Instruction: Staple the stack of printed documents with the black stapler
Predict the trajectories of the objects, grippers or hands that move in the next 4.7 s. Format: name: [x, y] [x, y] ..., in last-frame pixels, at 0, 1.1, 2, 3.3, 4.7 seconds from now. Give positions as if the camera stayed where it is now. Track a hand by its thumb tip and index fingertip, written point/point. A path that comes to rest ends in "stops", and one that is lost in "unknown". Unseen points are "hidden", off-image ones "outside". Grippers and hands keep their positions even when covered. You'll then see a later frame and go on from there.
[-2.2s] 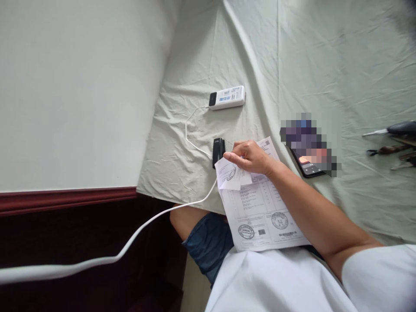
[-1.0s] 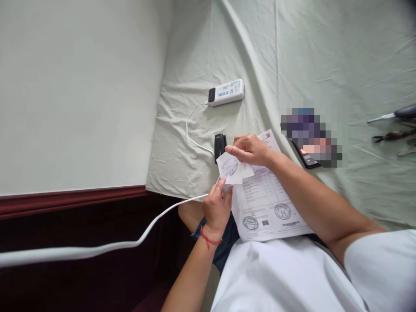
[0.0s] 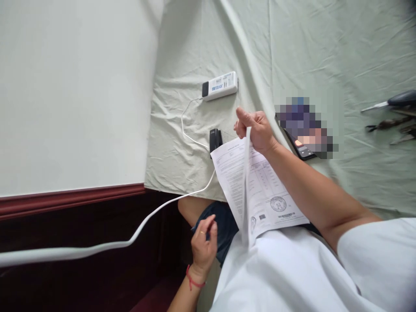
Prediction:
stack of printed documents: [257, 186] [254, 176] [255, 176] [252, 175] [251, 175]
left hand: [213, 224]/[215, 216] [202, 204]/[204, 202] stops
right hand: [237, 105]/[245, 133] [248, 90]/[250, 128] [252, 89]/[248, 130] [243, 93]/[246, 132] [238, 99]/[244, 133]

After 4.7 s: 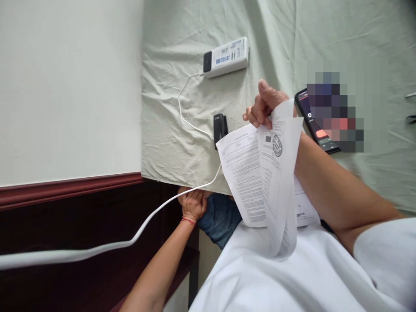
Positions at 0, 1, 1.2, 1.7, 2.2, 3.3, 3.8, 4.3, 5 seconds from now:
right hand: [260, 73]/[262, 121] [265, 68]/[262, 121] [269, 66]/[262, 121] [236, 105]/[256, 129] [240, 102]/[234, 132] [234, 118]/[234, 135] [231, 121]/[239, 139] unknown

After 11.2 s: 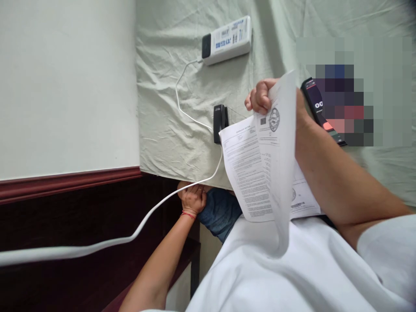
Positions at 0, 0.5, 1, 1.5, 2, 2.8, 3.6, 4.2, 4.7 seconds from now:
stack of printed documents: [268, 165] [261, 161] [264, 171] [262, 190] [261, 200] [254, 201] [260, 198] [260, 201] [262, 198]
left hand: [204, 191]/[205, 188] [204, 192]/[206, 187] [233, 196]/[242, 190] [246, 207]/[248, 189] [231, 204]/[236, 188] [223, 183]/[228, 168] [230, 182]/[229, 168] [226, 183]/[227, 170] [219, 171]/[229, 162]
right hand: [253, 95]/[268, 108] [241, 107]/[234, 114] [233, 125]/[228, 127] [225, 144]/[226, 145] [231, 147]/[236, 150] [209, 165]/[219, 162] [212, 166]/[214, 161] [208, 177]/[208, 173] [216, 160]/[226, 161]

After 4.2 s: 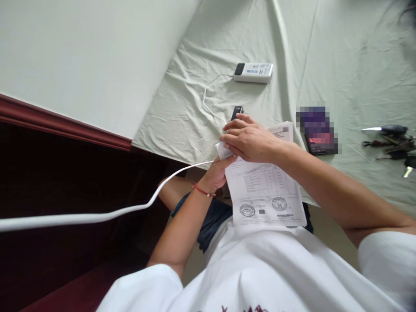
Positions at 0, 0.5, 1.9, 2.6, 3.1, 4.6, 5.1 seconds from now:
stack of printed documents: [263, 177] [262, 179] [268, 171] [267, 172] [268, 169] [246, 159] [247, 155]
black stapler: [237, 113] [237, 113] [237, 113] [233, 127] [234, 129] [236, 109] [236, 109]
left hand: [240, 155]/[238, 150] [233, 148]/[239, 146] [232, 138]/[226, 141] [232, 139]/[226, 141] [234, 138]/[226, 141] [206, 135]/[204, 141] [220, 144]/[219, 139]
right hand: [227, 146]/[222, 148] [234, 137]/[237, 144] [239, 129]/[244, 136] [216, 107]/[221, 107] [220, 116]/[217, 119] [261, 138]/[261, 138] [267, 133]/[266, 130]

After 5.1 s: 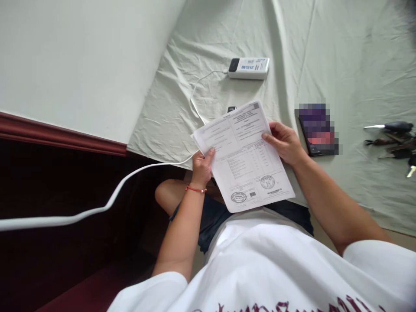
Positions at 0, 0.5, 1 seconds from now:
left hand: [216, 148]/[214, 142] [199, 142]/[208, 138] [211, 146]/[211, 142]
right hand: [263, 136]/[263, 132] [266, 130]/[264, 135] [276, 124]/[275, 130]

